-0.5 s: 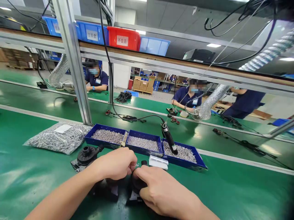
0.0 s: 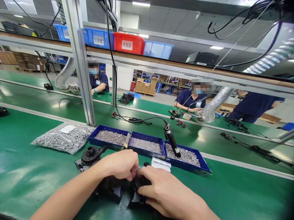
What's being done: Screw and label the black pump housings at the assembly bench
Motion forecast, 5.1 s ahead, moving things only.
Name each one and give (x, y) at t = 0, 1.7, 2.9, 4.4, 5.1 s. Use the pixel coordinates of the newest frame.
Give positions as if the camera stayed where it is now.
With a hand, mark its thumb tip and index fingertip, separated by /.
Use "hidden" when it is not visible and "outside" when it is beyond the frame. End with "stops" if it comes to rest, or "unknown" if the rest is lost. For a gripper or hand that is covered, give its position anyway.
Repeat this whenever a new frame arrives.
left hand: (126, 178)/(133, 182) (120, 143)/(117, 140) (126, 154)/(127, 157) (113, 167)/(118, 166) (113, 165)/(126, 156)
right hand: (146, 199)/(148, 198) (225, 179)/(286, 147) (144, 157)/(142, 159) (150, 165)/(146, 170) (150, 166)/(148, 171)

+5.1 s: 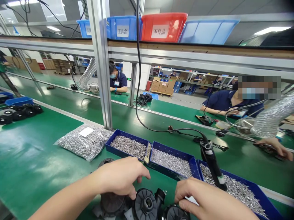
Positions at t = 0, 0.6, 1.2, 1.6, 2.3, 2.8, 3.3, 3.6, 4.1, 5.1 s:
small bunch of silver screws: hidden hidden (129, 141) (132, 136) (133, 142) (133, 146) (134, 146) (134, 147) (138, 161) (147, 177)
left hand: (132, 189)/(149, 179) (125, 153)/(130, 148) (132, 146)/(130, 143) (133, 138)/(132, 135) (132, 147)/(132, 143) (134, 149)/(133, 146) (135, 150)/(133, 147) (135, 151)/(134, 148) (140, 168)/(138, 162) (150, 187)/(147, 175)
right hand: (184, 202)/(179, 208) (187, 205)/(177, 206) (184, 198)/(174, 192) (146, 152)/(143, 150) (132, 144)/(136, 145) (164, 206)/(156, 205) outside/(158, 208) outside/(170, 219) outside (160, 209)/(159, 199)

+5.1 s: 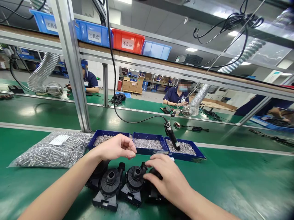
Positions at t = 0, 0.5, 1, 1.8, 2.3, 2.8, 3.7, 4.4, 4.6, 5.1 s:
small bunch of silver screws: (135, 154) (136, 153) (135, 152) (132, 151) (132, 141) (126, 142) (128, 142) hidden hidden hidden
left hand: (138, 158)/(134, 154) (139, 158)/(137, 151) (139, 158)/(136, 150) (135, 155)/(132, 151) (135, 141)/(131, 140) (126, 141)/(125, 146) (131, 141)/(131, 131) (115, 139)/(113, 137) (111, 149)/(107, 141) (111, 149)/(112, 145)
right hand: (146, 173)/(144, 166) (137, 158)/(135, 155) (138, 163)/(136, 164) (135, 189)/(131, 187) (134, 145)/(132, 146) (138, 162)/(139, 162) (128, 145)/(124, 144) (124, 166)/(125, 170) (124, 181)/(126, 184) (118, 192)/(124, 183)

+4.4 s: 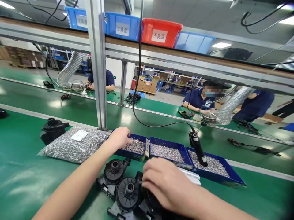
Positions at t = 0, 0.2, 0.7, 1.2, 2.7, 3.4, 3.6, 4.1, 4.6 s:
left hand: (132, 142)/(130, 139) (126, 151)/(123, 143) (126, 152)/(127, 147) (135, 141)/(128, 138) (116, 190)/(130, 179) (121, 173)/(131, 165) (119, 150)/(124, 148) (120, 150)/(121, 146) (119, 148)/(121, 147)
right hand: (145, 180)/(145, 184) (143, 197)/(145, 202) (135, 207)/(142, 198) (143, 162)/(143, 164) (134, 188)/(127, 182) (133, 152)/(130, 150) (132, 150)/(130, 151) (135, 144)/(133, 145) (132, 171)/(124, 168)

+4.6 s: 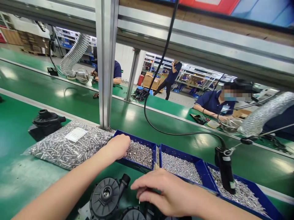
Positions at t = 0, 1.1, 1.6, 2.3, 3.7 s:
right hand: (140, 199)/(129, 194) (153, 189)/(138, 202) outside/(117, 188) outside (132, 201)/(128, 199)

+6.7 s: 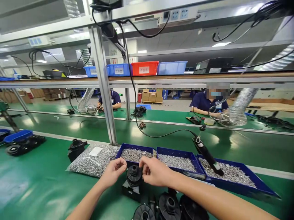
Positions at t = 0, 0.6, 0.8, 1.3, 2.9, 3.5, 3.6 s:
black pump housing: (134, 180) (132, 181) (132, 181) (132, 183) (135, 172) (123, 174) (123, 175)
left hand: (128, 165)/(126, 169) (123, 161)/(123, 165) (123, 163)/(124, 167) (128, 169)/(129, 169) (135, 195)/(137, 163) (117, 191)/(129, 165) (117, 190)/(129, 164)
right hand: (146, 177)/(139, 170) (125, 164)/(127, 166) (124, 165)/(127, 167) (137, 180)/(135, 186) (137, 151)/(138, 154) (132, 170)/(125, 165) (132, 171)/(124, 165)

